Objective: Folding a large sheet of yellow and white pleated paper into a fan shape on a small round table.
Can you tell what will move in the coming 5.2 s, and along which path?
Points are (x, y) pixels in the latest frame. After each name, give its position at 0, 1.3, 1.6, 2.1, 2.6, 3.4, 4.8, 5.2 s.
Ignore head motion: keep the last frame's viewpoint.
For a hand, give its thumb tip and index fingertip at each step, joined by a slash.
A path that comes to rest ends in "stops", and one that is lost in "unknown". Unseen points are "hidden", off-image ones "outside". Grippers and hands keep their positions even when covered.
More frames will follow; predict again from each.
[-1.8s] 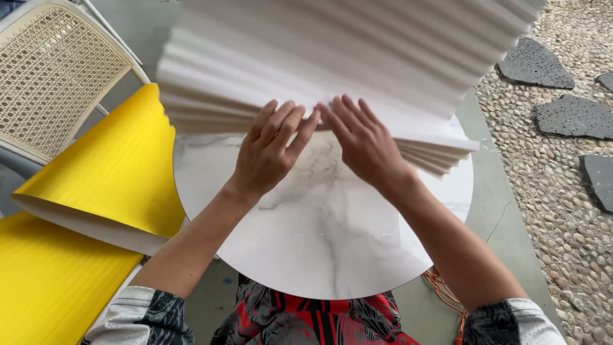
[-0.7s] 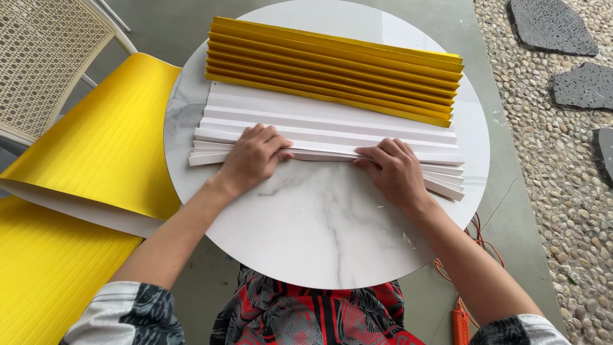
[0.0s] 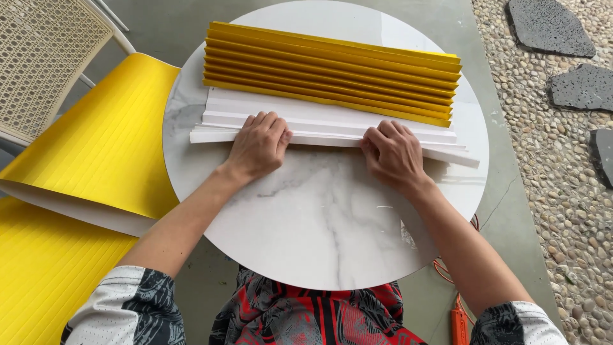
left hand: (287, 137)/(282, 140) (300, 143)/(288, 146) (299, 143)/(287, 149) (245, 116)/(234, 136) (250, 125)/(243, 141) (248, 108)/(234, 135) (233, 166)/(207, 136) (319, 175)/(312, 143)
right hand: (362, 140)/(367, 145) (329, 146)/(336, 151) (319, 147)/(334, 138) (312, 142)/(328, 143) (309, 148)/(330, 145) (313, 149)/(327, 146) (317, 148)/(327, 142) (328, 135)/(344, 139)

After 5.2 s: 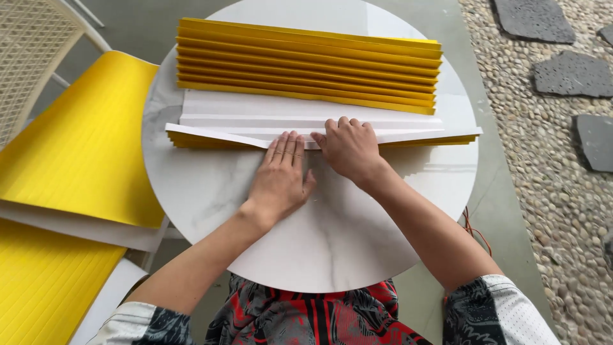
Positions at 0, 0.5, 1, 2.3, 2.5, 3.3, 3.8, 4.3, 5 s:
left hand: (310, 173)/(301, 141) (309, 177)/(299, 140) (307, 178)/(299, 140) (310, 175)/(311, 141) (310, 175)/(311, 141) (310, 175)/(312, 142) (310, 172)/(314, 140) (214, 169)/(189, 142) (313, 143)/(321, 135)
right hand: (317, 132)/(334, 135) (352, 127)/(364, 137) (391, 117)/(401, 139) (403, 124)/(415, 142) (404, 121)/(415, 128) (372, 159)/(389, 135) (314, 169)/(319, 140) (412, 151)/(433, 130) (337, 142)/(327, 150)

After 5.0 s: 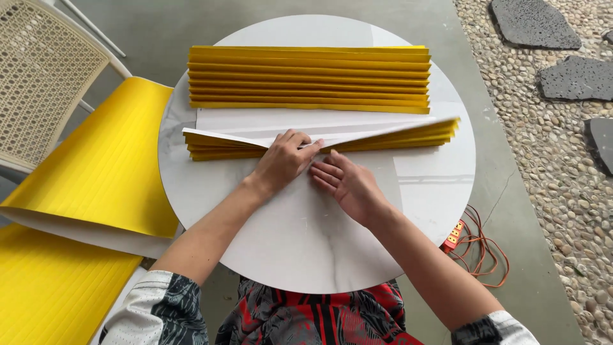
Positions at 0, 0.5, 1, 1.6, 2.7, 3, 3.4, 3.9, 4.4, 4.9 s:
yellow and white pleated paper sheet: (311, 111) outside (327, 90) (316, 108) stops
left hand: (314, 153)/(321, 145) (327, 57)/(330, 45) (307, 158)/(310, 141) (301, 176)/(303, 170) (283, 186)/(285, 175) (294, 182)/(295, 178) (281, 180)/(290, 177) (294, 154)/(291, 163) (292, 160)/(291, 169) (295, 163)/(291, 166)
right hand: (333, 150)/(327, 159) (315, 12)/outside (324, 150)/(305, 141) (337, 166)/(330, 164) (336, 178)/(333, 170) (337, 175)/(334, 173) (356, 169)/(354, 171) (348, 155)/(353, 160) (329, 159)/(343, 166) (325, 161)/(321, 155)

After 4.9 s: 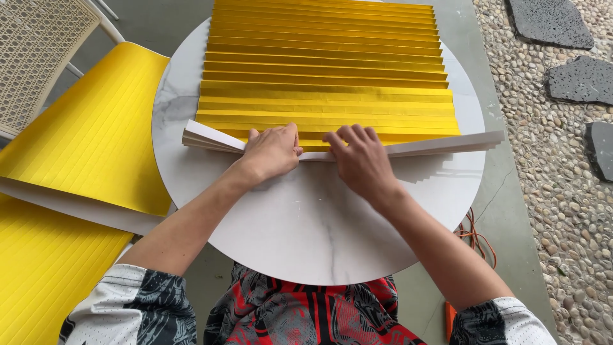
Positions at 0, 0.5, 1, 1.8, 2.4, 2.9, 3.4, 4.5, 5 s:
yellow and white pleated paper sheet: (326, 92) (324, 88) (326, 89) (327, 87) (327, 87) (327, 80) (328, 60) (332, 61) (327, 61)
left hand: (299, 147)/(295, 150) (317, 173)/(326, 157) (305, 184)/(306, 153) (280, 141)/(267, 147) (239, 133)/(224, 155) (290, 144)/(301, 136) (318, 141)/(318, 117) (237, 133)/(211, 109) (311, 148)/(312, 118)
right hand: (332, 148)/(328, 141) (323, 182)/(321, 155) (321, 177)/(318, 153) (318, 178)/(320, 154) (319, 178)/(320, 154) (322, 171)/(322, 139) (316, 146)/(317, 119) (317, 146)/(317, 121) (338, 144)/(342, 120)

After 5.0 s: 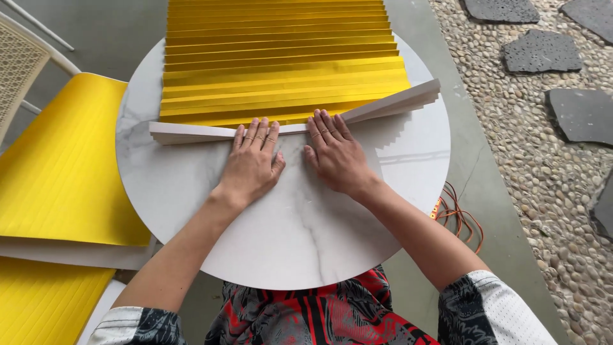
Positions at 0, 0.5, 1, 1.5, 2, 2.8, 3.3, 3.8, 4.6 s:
right hand: (307, 147)/(308, 122) (337, 110)/(353, 113) (338, 112)/(356, 116) (367, 104)/(379, 112) (385, 99)/(396, 117) (285, 148)/(296, 121) (328, 143)/(339, 119) (351, 139)/(363, 116) (421, 122)/(416, 99)

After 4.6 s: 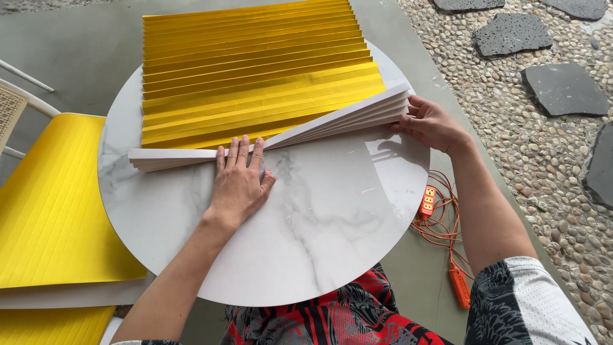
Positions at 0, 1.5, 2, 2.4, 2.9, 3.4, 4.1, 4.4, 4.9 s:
left hand: (267, 171)/(262, 141) (290, 149)/(274, 139) (288, 150)/(282, 136) stops
right hand: (399, 120)/(391, 98) (385, 121)/(385, 98) (388, 105)/(387, 95) (397, 113)/(401, 94) (396, 105)/(402, 94) (397, 99)/(398, 102) (391, 111)/(395, 114) (386, 109)/(398, 117) (384, 107)/(393, 118)

